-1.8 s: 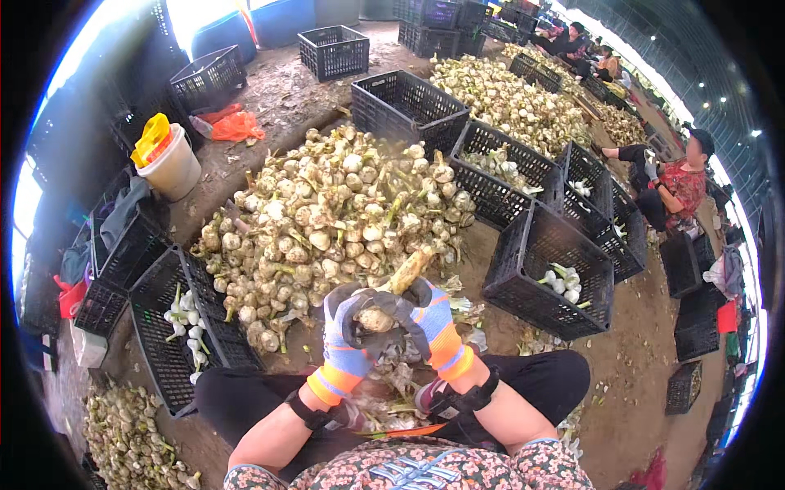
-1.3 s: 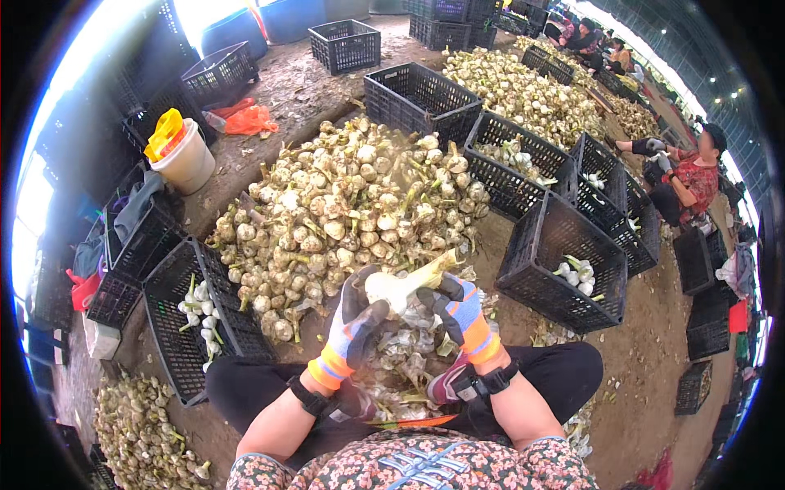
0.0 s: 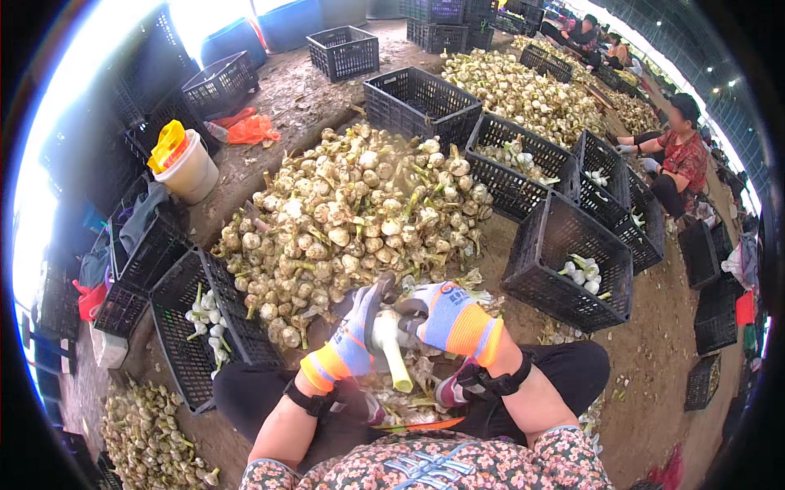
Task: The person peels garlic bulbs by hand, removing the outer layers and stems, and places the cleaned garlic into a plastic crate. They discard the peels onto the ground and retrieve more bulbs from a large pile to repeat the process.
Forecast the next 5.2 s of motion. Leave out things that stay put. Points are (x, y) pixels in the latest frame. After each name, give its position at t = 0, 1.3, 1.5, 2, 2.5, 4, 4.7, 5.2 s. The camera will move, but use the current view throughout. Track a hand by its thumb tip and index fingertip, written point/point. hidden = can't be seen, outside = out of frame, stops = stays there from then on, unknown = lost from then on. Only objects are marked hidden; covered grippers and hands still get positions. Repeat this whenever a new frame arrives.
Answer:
large garlic bulb with long stem: (388, 330) (377, 308) (377, 309) (361, 304) (369, 298) (374, 312) (379, 315) (386, 299)
left hand: (396, 355)/(382, 281) (389, 325)/(378, 303) (382, 322)/(376, 309) (340, 307)/(351, 279) (381, 321)/(378, 296) (396, 327)/(371, 290) (382, 325)/(386, 290) (385, 309)/(371, 285)
right hand: (405, 325)/(402, 312) (396, 312)/(397, 307) (399, 315)/(396, 312) (429, 304)/(429, 295) (394, 314)/(389, 308) (386, 314)/(387, 290) (422, 310)/(412, 286) (415, 311)/(412, 292)

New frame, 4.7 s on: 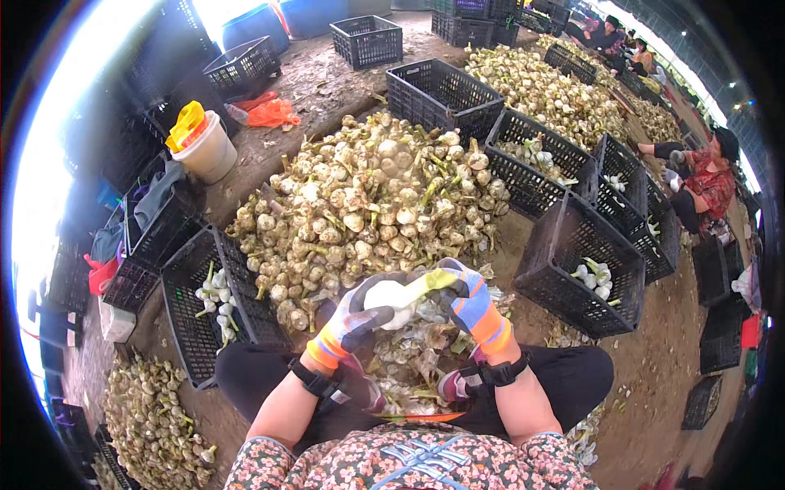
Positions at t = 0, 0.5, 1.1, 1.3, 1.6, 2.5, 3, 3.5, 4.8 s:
large garlic bulb with long stem: (388, 301) (397, 287) (385, 311) (384, 309) (387, 324) (398, 299) (592, 263) hidden hidden
garlic bulb with short green stem: hidden hidden hidden hidden hidden hidden hidden (380, 263) (394, 278)
left hand: (390, 311)/(397, 277) (395, 296)/(382, 272) (396, 340)/(391, 279) (399, 342)/(385, 272) (404, 355)/(396, 280) (389, 297)/(386, 280) (366, 282)/(348, 257) (389, 278)/(363, 240) (397, 301)/(389, 263)
right hand: (432, 300)/(423, 275) (425, 300)/(423, 281) (463, 275)/(468, 264) (415, 316)/(410, 288) (411, 323)/(408, 304) (415, 281)/(385, 282) (421, 210)/(420, 206) (396, 243)/(386, 241) (423, 287)/(418, 276)

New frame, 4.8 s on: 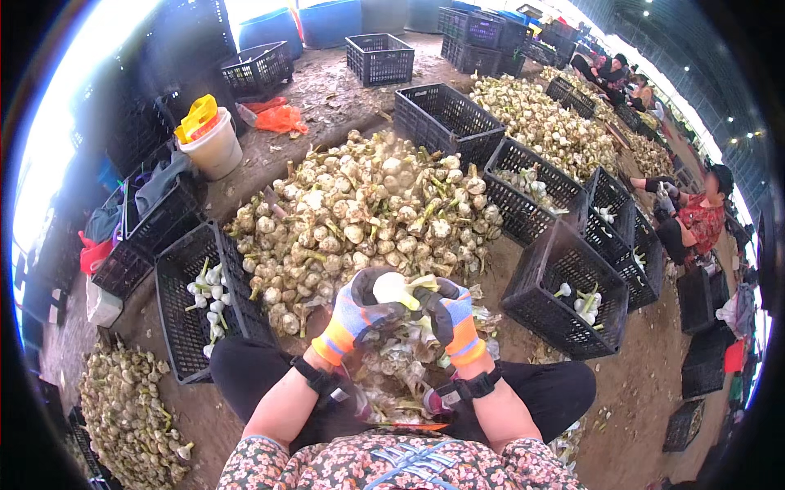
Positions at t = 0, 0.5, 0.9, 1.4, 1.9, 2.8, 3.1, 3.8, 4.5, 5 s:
garlic bulb with short green stem: (390, 289) (388, 302) (387, 317) (385, 311) (387, 304) (340, 279) (597, 283) hidden hidden hidden
left hand: (396, 309)/(390, 273) (404, 332)/(394, 274) (408, 339)/(398, 282) (402, 331)/(394, 281) (378, 304)/(382, 284) (345, 277)/(351, 266) (386, 276)/(386, 260) (396, 290)/(383, 265) (389, 290)/(373, 266) (386, 292)/(377, 266)
right hand: (421, 298)/(416, 287) (423, 302)/(423, 284) (409, 315)/(409, 302) (407, 310)/(410, 296) (416, 298)/(425, 286) (379, 318)/(382, 309) (378, 316)/(378, 312) (422, 269)/(413, 266) (399, 276)/(396, 264) (403, 280)/(397, 267)

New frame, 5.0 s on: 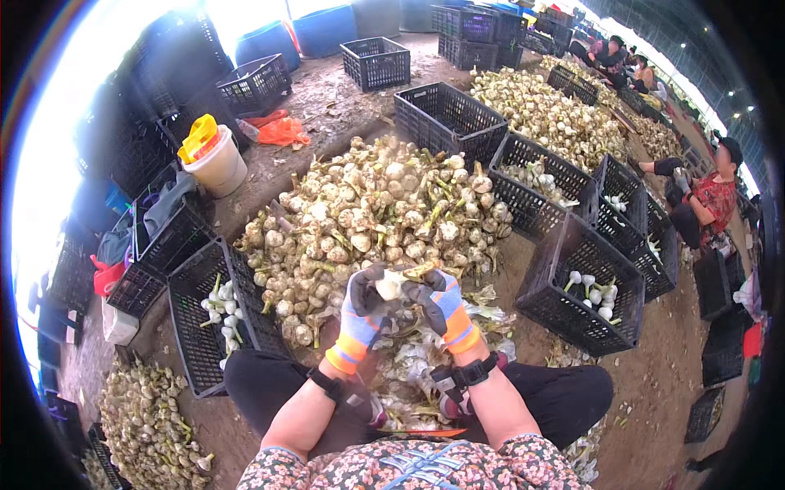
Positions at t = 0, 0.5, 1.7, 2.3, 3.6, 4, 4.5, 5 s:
small garlic bulb with stem: (390, 285) (386, 286) (389, 277) (265, 275) hidden hidden hidden hidden
small garlic bulb with stem: hidden hidden hidden hidden (366, 280) (385, 275) (377, 288) (384, 303)
left hand: (392, 301)/(381, 276) (389, 295)/(381, 267) (386, 299)/(373, 269) (255, 283)/(270, 267) (378, 294)/(355, 267) (381, 285)/(374, 258) (381, 298)/(375, 273) (406, 318)/(393, 270)
right hand: (408, 288)/(402, 275) (413, 298)/(408, 283) (401, 303)/(402, 289) (425, 307)/(435, 303) (379, 276)/(378, 270) (407, 286)/(403, 266) (400, 298)/(395, 282) (414, 304)/(407, 286)

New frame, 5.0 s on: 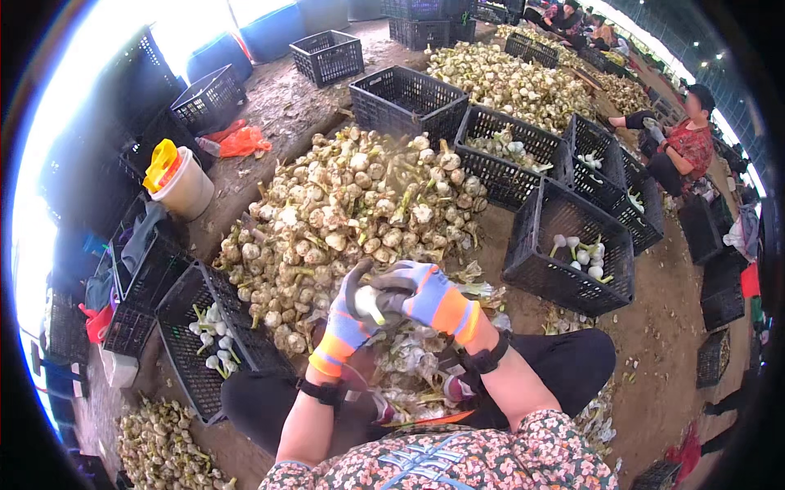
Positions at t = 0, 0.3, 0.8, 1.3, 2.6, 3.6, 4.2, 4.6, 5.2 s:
small garlic bulb with stem: (367, 300) (369, 310) (365, 289) (218, 297) hidden hidden hidden hidden hidden
garlic bulb with long pale stem: hidden hidden hidden hidden (379, 274) (396, 301) (401, 275) (386, 289) (486, 256)
left hand: (391, 312)/(371, 265) (395, 325)/(373, 269) (346, 283)/(352, 276) (204, 311)/(221, 284) (376, 288)/(362, 259) (417, 325)/(397, 262) (398, 293)/(378, 268) (369, 280)/(375, 274) (365, 276)/(373, 266)
right hand: (396, 296)/(387, 279) (387, 310)/(382, 292) (396, 283)/(402, 264) (387, 258)/(396, 247) (404, 278)/(401, 270) (415, 293)/(412, 271) (413, 297)/(418, 288) (421, 298)/(427, 280) (490, 247)/(474, 240)

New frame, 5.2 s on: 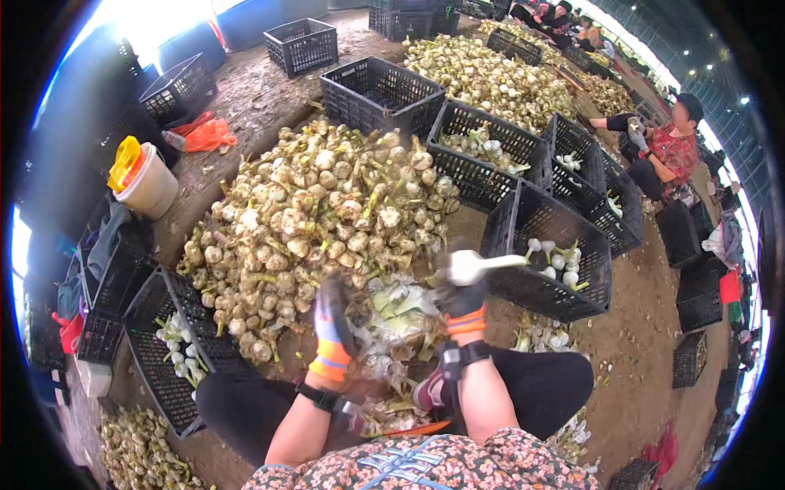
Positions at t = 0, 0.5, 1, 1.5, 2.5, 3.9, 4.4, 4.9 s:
garlic bulb with long stem: hidden (399, 221) (362, 287) (370, 312) (358, 312) (355, 307) (304, 297) (299, 274)
left hand: (332, 286)/(341, 273) (343, 271)/(350, 266) (386, 299)/(359, 264) (371, 323)/(360, 284) (373, 327)/(369, 292) (331, 306)/(344, 292) (274, 295)/(289, 279) (264, 276)/(277, 266)
right hand: (469, 258)/(452, 249) (396, 219)/(404, 212) (377, 279)/(377, 263) (404, 313)/(396, 287) (403, 315)/(394, 304) (381, 304)/(386, 291) (385, 284)/(383, 280) (356, 238)/(369, 232)

